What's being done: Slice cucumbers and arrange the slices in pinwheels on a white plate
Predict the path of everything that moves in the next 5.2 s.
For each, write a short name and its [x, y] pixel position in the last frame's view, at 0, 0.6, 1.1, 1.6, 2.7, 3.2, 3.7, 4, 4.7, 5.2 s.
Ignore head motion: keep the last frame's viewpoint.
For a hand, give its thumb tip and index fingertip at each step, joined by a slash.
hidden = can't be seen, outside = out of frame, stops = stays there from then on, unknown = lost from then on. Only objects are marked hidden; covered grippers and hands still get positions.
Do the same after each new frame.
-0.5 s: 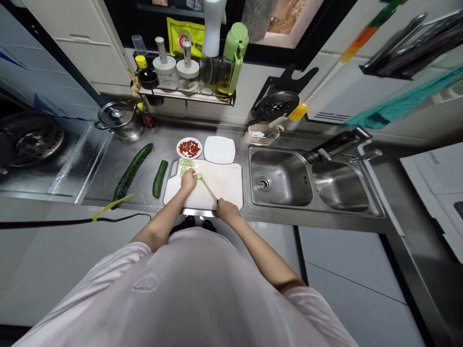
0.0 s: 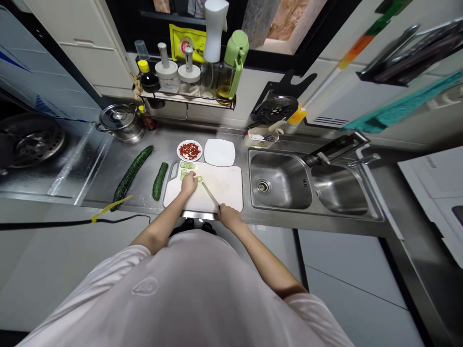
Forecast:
round cucumber slice: [200, 179] [199, 178] [197, 181] [183, 180] [182, 180] hidden hidden hidden hidden hidden
round cucumber slice: [192, 166] [192, 166] [192, 166] [192, 166] [192, 166] [192, 166] [192, 165] [193, 166] [199, 177] [198, 177]
left hand: [195, 178]/[196, 176] [198, 180]/[199, 178] [197, 180]/[195, 181] [182, 180]/[181, 180] [181, 178]/[181, 175] [190, 169]/[191, 165] [190, 168]/[191, 165] [190, 169]/[191, 165] [198, 176]/[199, 175] [195, 175]/[197, 173]

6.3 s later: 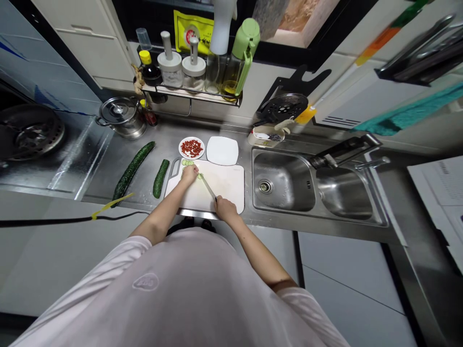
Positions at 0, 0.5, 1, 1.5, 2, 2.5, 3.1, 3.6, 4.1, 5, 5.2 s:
kitchen knife with black handle: [211, 191] [210, 189] [213, 194] [211, 190] [210, 189] [213, 195] [210, 190] [211, 190] [213, 195] [220, 195] [220, 195]
right hand: [216, 202]/[218, 202] [216, 200]/[218, 201] [219, 205]/[221, 205] [216, 202]/[218, 202] [216, 200]/[217, 200] [219, 207]/[221, 207] [216, 200]/[217, 201] [216, 201]/[218, 201] [218, 206]/[220, 205] [223, 207]/[226, 208] [222, 207]/[225, 208]

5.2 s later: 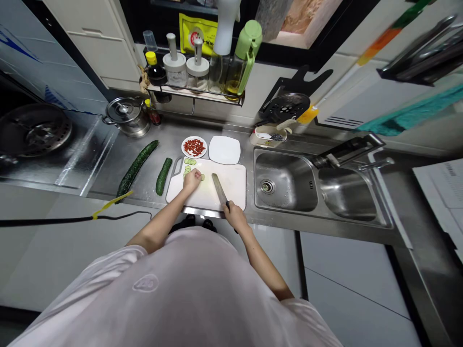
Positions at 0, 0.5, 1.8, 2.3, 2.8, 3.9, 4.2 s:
round cucumber slice: [203, 177] [186, 180] hidden hidden hidden [184, 180] [184, 180]
round cucumber slice: [194, 163] [194, 163] [194, 163] [193, 162] [196, 163] [205, 177] [205, 176]
left hand: [200, 177]/[200, 176] [185, 180]/[184, 179] [187, 172]/[188, 170] [192, 164]/[192, 161] [192, 164]/[194, 162] [201, 173]/[202, 171] [201, 174]/[202, 172]

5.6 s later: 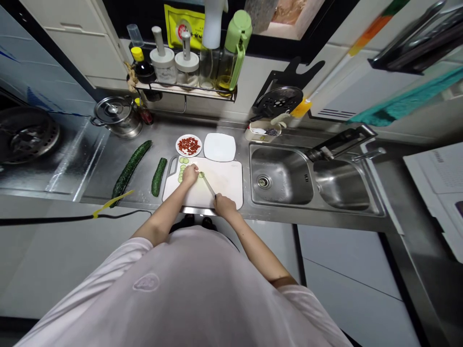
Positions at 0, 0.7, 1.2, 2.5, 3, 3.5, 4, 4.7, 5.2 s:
right hand: [217, 200]/[218, 200] [219, 204]/[220, 205] [217, 200]/[218, 200] [218, 203]/[219, 202] [217, 201]/[218, 200] [216, 199]/[218, 200] [217, 204]/[219, 203] [219, 208]/[221, 208] [221, 205]/[225, 207]

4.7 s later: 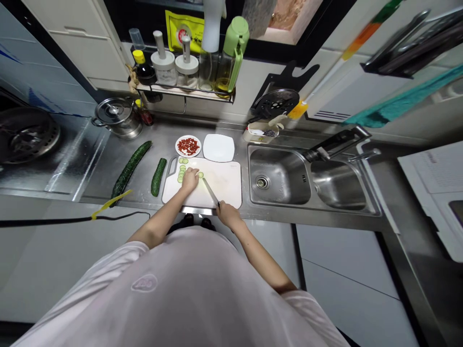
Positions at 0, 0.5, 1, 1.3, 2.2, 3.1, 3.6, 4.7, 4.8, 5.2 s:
kitchen knife with black handle: [213, 196] [218, 193] [218, 190] [219, 190] [218, 189] [217, 188] [217, 188] [216, 186] [216, 186] [213, 191]
round cucumber slice: [200, 175] [201, 174] [200, 175] [200, 177] [181, 183] stops
round cucumber slice: [185, 161] [185, 161] [185, 161] [185, 161] [185, 161] [185, 161] [185, 161] [202, 175] stops
left hand: [197, 175]/[199, 170] [199, 176]/[201, 172] [198, 174]/[199, 173] [199, 177]/[198, 177] [178, 184]/[180, 183] [185, 163]/[183, 159] [184, 163]/[185, 160] [199, 175]/[200, 174] stops

